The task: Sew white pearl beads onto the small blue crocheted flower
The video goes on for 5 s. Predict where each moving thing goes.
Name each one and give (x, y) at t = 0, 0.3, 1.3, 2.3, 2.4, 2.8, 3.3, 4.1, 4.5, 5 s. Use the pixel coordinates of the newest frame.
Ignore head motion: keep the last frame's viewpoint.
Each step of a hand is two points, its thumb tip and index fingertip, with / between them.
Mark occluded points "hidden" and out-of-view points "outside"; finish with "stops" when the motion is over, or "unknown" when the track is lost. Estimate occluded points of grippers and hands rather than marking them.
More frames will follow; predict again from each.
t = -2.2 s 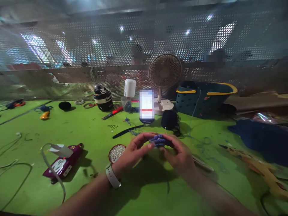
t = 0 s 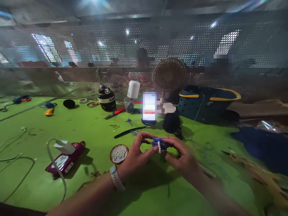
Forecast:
blue crocheted flower with pearl beads: (160, 145) (161, 144) (156, 149) (158, 150) (158, 151) (158, 153) (158, 152) (155, 150) (157, 150) (159, 150)
sewing needle with dark thread: hidden hidden (146, 152) (138, 166) (137, 168) hidden hidden hidden hidden hidden
left hand: (156, 147)/(153, 138) (159, 154)/(154, 142) (154, 146)/(156, 143) (156, 146)/(155, 144) (156, 145)/(154, 144) (156, 146)/(154, 145) (155, 144)/(152, 144) (154, 144)/(155, 141) (156, 147)/(154, 140) (158, 151)/(159, 143)
right hand: (163, 151)/(160, 141) (166, 150)/(163, 141) (166, 155)/(160, 147) (166, 150)/(161, 146) (166, 151)/(161, 146) (163, 152)/(160, 147) (163, 153)/(158, 147) (163, 159)/(155, 147) (164, 159)/(157, 143) (162, 149)/(160, 153)

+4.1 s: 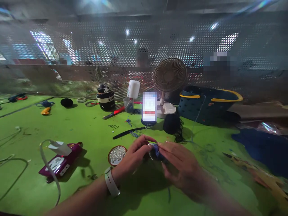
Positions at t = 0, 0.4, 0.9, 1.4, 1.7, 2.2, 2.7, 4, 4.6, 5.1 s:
blue crocheted flower with pearl beads: (156, 152) (157, 152) (160, 152) (165, 156) (164, 157) (160, 151) (160, 146) (156, 143) stops
sewing needle with dark thread: hidden hidden hidden hidden hidden (172, 138) (175, 133) (163, 148) (163, 149) (163, 151)
left hand: (154, 146)/(155, 142) (157, 149)/(154, 141) (159, 153)/(160, 145) (160, 166)/(166, 145) (158, 164)/(166, 149) (157, 158)/(160, 146) (152, 151)/(160, 149) (151, 148)/(157, 146) (150, 149)/(157, 147) (150, 150)/(159, 149)
right hand: (164, 162)/(156, 149) (165, 162)/(158, 145) (162, 151)/(161, 156) (165, 146)/(165, 153) (164, 148)/(163, 155) (170, 141)/(166, 145) (171, 141)/(168, 139) (164, 151)/(159, 150) (164, 151)/(158, 150) (165, 152)/(159, 153)

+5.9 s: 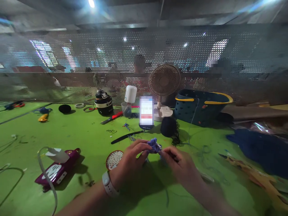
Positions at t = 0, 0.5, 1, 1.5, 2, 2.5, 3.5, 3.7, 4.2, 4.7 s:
blue crocheted flower with pearl beads: (154, 146) (157, 149) (156, 146) (157, 150) (158, 156) (152, 145) (153, 144) (153, 144) (153, 145) (154, 146)
sewing needle with dark thread: (159, 152) (164, 149) hidden hidden hidden (173, 142) (158, 149) (158, 149) (159, 150) (157, 148)
left hand: (148, 151)/(152, 149) (152, 155)/(156, 153) (150, 155)/(157, 151) (154, 164)/(163, 156) (156, 169)/(166, 162) (146, 153)/(155, 149) (145, 151)/(152, 148) (145, 151)/(153, 148) (146, 151)/(152, 148) (148, 155)/(156, 151)
right hand: (160, 152)/(160, 158) (161, 147)/(166, 149) (162, 148)/(164, 144) (159, 152)/(156, 147) (162, 148)/(160, 154) (173, 138)/(168, 137) (160, 150)/(159, 152) (160, 150)/(159, 153) (159, 151)/(159, 154) (162, 150)/(158, 145)

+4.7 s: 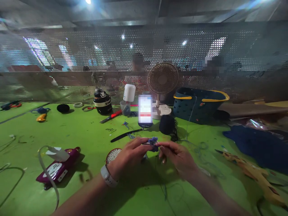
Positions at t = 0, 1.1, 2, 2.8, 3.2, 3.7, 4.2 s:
blue crocheted flower with pearl beads: (153, 143) (150, 148) (149, 161) (140, 146) (142, 149) (155, 166) (152, 164)
sewing needle with dark thread: (156, 145) hidden (171, 174) (208, 149) (196, 141) (165, 157) (168, 165)
left hand: (147, 152)/(155, 148) (141, 154)/(151, 155) (141, 167)/(151, 168) (131, 153)/(141, 152) (133, 156)/(144, 156) (145, 172)/(156, 173) (141, 170)/(151, 170)

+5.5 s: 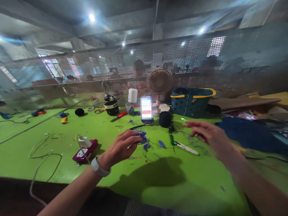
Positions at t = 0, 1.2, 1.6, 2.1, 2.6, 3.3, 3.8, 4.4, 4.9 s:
blue crocheted flower with pearl beads: (142, 137) (129, 122) (128, 127) (142, 135) (145, 139) (143, 142) (140, 140) (146, 146) (150, 148)
sewing needle with dark thread: (184, 121) (167, 152) (196, 118) (164, 142) (151, 146) (169, 142) (164, 154) (167, 138) (169, 126)
left hand: (138, 142)/(143, 140) (125, 128)/(129, 125) (124, 132)/(128, 130) (137, 140)/(141, 138) (141, 143)/(146, 141) (135, 146)/(142, 144) (135, 145)/(141, 143) (140, 150)/(147, 148) (146, 152)/(152, 140)
right hand: (189, 129)/(183, 127) (167, 153)/(168, 156) (200, 121)/(197, 126) (167, 143)/(165, 141) (151, 146)/(153, 151) (166, 149)/(169, 144) (160, 150)/(161, 161) (168, 132)/(167, 143) (169, 125)/(169, 131)

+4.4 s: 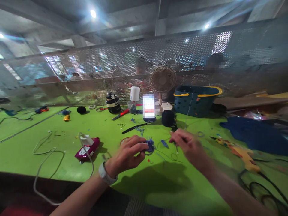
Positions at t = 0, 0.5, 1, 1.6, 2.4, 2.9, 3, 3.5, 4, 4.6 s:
blue crocheted flower with pearl beads: (149, 146) (153, 148) (161, 158) (155, 147) (154, 145) (153, 145) (153, 146) (150, 142) (147, 140) (148, 141)
sewing needle with dark thread: (171, 137) (173, 125) (154, 127) (169, 136) (163, 144) (165, 141) (165, 140) (170, 138) (171, 141) (172, 136)
left hand: (143, 149)/(150, 147) (148, 152)/(155, 140) (158, 162)/(169, 153) (152, 151)/(158, 142) (151, 150)/(157, 140) (151, 150)/(157, 141) (151, 150)/(158, 142) (149, 147)/(155, 138) (146, 145)/(152, 134) (148, 144)/(152, 134)
right hand: (172, 132)/(171, 143) (173, 125)/(172, 131) (152, 126)/(154, 130) (169, 135)/(168, 136) (164, 146)/(163, 147) (165, 141)/(168, 145) (166, 140)/(168, 145) (170, 138)/(173, 142) (173, 141)/(176, 145) (175, 136)/(173, 139)

